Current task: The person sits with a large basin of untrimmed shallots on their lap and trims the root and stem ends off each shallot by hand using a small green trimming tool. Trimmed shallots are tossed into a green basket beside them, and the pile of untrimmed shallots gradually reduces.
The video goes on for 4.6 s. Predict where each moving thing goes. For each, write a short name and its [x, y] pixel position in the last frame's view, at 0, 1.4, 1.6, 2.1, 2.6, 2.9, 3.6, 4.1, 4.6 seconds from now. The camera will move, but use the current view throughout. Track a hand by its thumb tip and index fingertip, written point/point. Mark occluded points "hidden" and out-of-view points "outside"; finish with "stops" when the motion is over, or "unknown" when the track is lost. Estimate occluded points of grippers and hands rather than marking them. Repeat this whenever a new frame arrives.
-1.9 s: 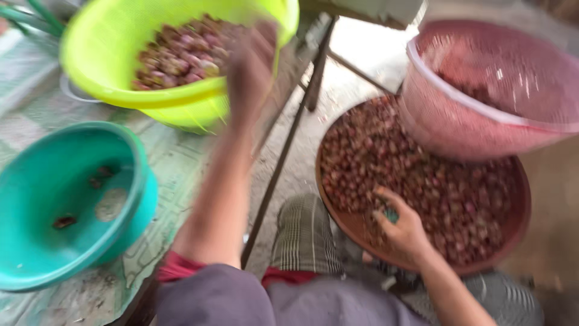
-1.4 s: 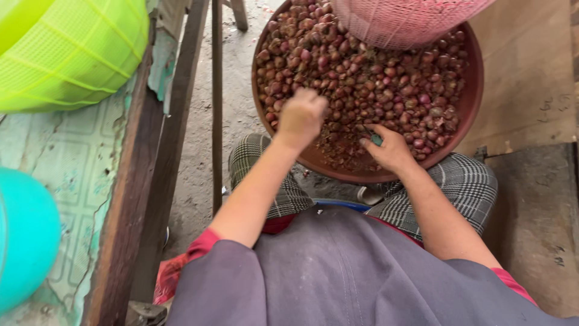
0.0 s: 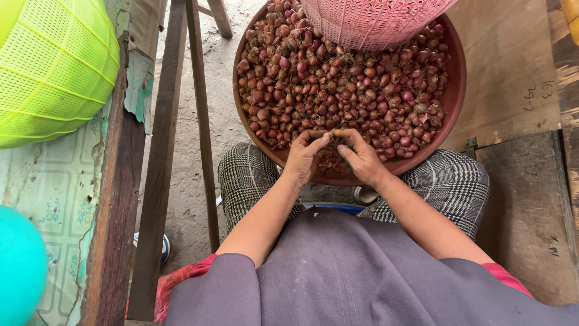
small green-handled trimming knife: [344, 145] [353, 157] [345, 146] [377, 100] [340, 114] [336, 126] [333, 136] [329, 139] [336, 136]
small red shallot: [327, 136] [330, 140] [331, 144] [311, 148] hidden hidden hidden hidden hidden
left hand: [324, 138]/[323, 134] [322, 140]/[324, 137] [322, 141]/[323, 138] [316, 136]/[319, 132] [316, 129]/[316, 119] [318, 128]/[320, 124] [314, 131]/[311, 130] [318, 134]/[315, 132] [317, 133]/[317, 127]
right hand: [340, 147]/[335, 133] [347, 143]/[343, 131] [343, 141]/[339, 133] [366, 98]/[371, 84] [329, 114]/[336, 106] [324, 128]/[327, 121] [329, 142]/[329, 125] [325, 141]/[324, 127] [336, 140]/[332, 126]

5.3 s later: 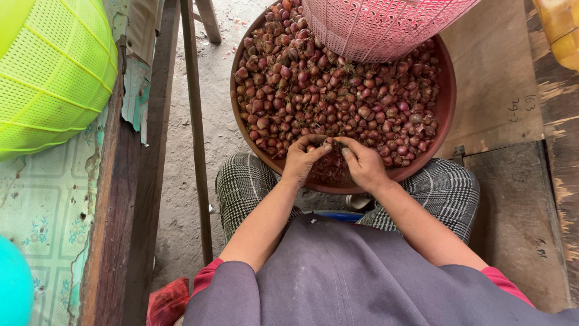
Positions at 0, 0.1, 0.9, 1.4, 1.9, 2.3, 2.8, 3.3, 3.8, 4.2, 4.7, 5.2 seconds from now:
small green-handled trimming knife: [341, 148] [348, 150] [357, 143] [349, 158] [370, 115] [359, 131] [346, 151] [360, 146] [344, 149] [359, 145] [394, 117] [380, 127]
small red shallot: hidden hidden hidden hidden [352, 119] [333, 141] [334, 148] [333, 148] [331, 147] [327, 147] hidden hidden
small red shallot: hidden hidden hidden hidden hidden hidden hidden hidden hidden hidden [383, 115] [368, 122]
right hand: [345, 151]/[339, 137] [345, 151]/[340, 136] [345, 146]/[344, 143] [345, 148]/[339, 139] [350, 119]/[358, 100] [348, 133]/[345, 120] [343, 149]/[338, 139] [344, 147]/[344, 137] [345, 146]/[338, 140] [349, 141]/[355, 129] [379, 121]/[388, 100] [364, 128]/[370, 111]

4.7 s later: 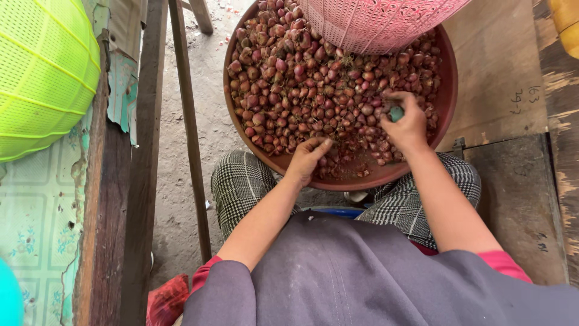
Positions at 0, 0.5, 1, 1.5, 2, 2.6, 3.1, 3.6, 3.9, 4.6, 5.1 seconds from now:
small green-handled trimming knife: [395, 112] [381, 124] [361, 138] [348, 151] [348, 151] [361, 147] [357, 138] [385, 135] [385, 142] [370, 150] [356, 152]
small red shallot: [384, 110] [368, 118] [335, 141] [332, 142] [331, 144] [334, 148] [313, 133] hidden hidden hidden hidden
left hand: [328, 142]/[332, 144] [332, 144]/[334, 140] [334, 147]/[335, 135] [334, 147]/[328, 139] [336, 150]/[328, 142] [325, 142]/[325, 146] [315, 128]/[315, 120] [18, 55]/[24, 45] [320, 144]/[325, 144] [339, 149]/[340, 147] [336, 146]/[336, 139]
right hand: [380, 116]/[389, 95] [365, 124]/[371, 107] [343, 142]/[349, 118] [344, 153]/[342, 135] [345, 152]/[341, 139] [344, 149]/[349, 123] [343, 140]/[342, 122] [370, 141]/[374, 125] [371, 145]/[376, 129] [355, 149]/[354, 146] [355, 156]/[351, 140]

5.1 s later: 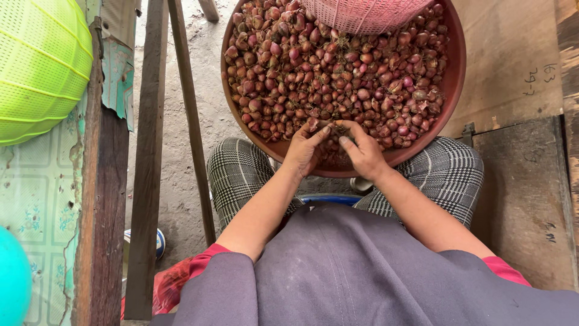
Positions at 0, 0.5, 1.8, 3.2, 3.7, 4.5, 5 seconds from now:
small green-handled trimming knife: [345, 135] [345, 136] [354, 148] [355, 134] [366, 120] [347, 122] [344, 125]
right hand: [343, 138]/[340, 122] [342, 139]/[341, 128] [349, 134]/[342, 122] [340, 136]/[348, 110] [354, 119]/[360, 102] [330, 126]/[331, 114] [336, 125]/[334, 109]

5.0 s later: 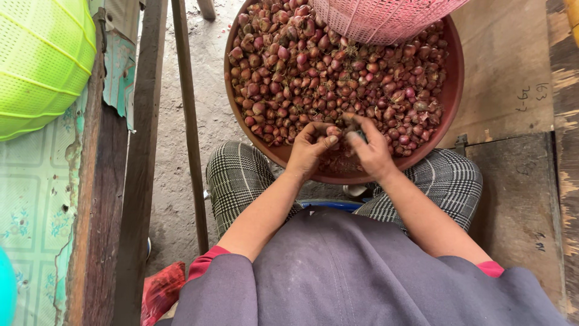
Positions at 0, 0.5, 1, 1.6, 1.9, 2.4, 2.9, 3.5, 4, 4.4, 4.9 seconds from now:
small green-handled trimming knife: [356, 136] [348, 139] [363, 157] [353, 147] [364, 153] [372, 141] [348, 159] [361, 137] [358, 140] [360, 140] [348, 141]
left hand: [333, 137]/[330, 128] [333, 140]/[332, 136] [338, 145]/[333, 129] [334, 144]/[330, 128] [332, 141]/[332, 126] [322, 132]/[324, 126] [314, 128]/[313, 124] [319, 139]/[316, 131] [332, 139]/[334, 134] [332, 139]/[328, 134] [329, 136]/[328, 133]
right hand: [349, 136]/[347, 120] [345, 144]/[342, 131] [359, 142]/[350, 131] [350, 142]/[343, 133] [362, 140]/[351, 125] [369, 137]/[364, 119] [347, 164]/[345, 146] [356, 144]/[358, 128] [343, 142]/[347, 137] [345, 139]/[347, 136] [344, 146]/[341, 131]

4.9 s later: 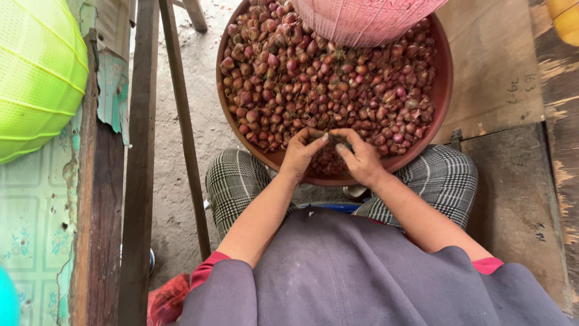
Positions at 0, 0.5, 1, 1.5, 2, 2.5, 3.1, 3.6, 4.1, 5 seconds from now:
small green-handled trimming knife: [343, 142] [345, 143] [357, 144] [346, 145] [353, 150] [345, 145] [346, 143] [350, 151] [345, 146] [361, 134]
small red shallot: [328, 137] [338, 143] [338, 145] [332, 141] [332, 138] [330, 139] [330, 137] [329, 137] [327, 136] [316, 140]
left hand: [324, 138]/[324, 135] [336, 145]/[331, 140] [337, 147]/[337, 142] [333, 144]/[329, 138] [331, 143]/[331, 135] [331, 144]/[327, 134] [329, 143]/[325, 134] [330, 143]/[325, 133] [328, 140]/[328, 131] [315, 134]/[320, 137]
right hand: [339, 148]/[336, 133] [341, 140]/[337, 132] [343, 144]/[342, 140] [344, 147]/[339, 133] [354, 139]/[345, 129] [344, 146]/[337, 133] [346, 142]/[340, 128] [347, 143]/[341, 128] [345, 145]/[338, 133] [348, 132]/[354, 114]

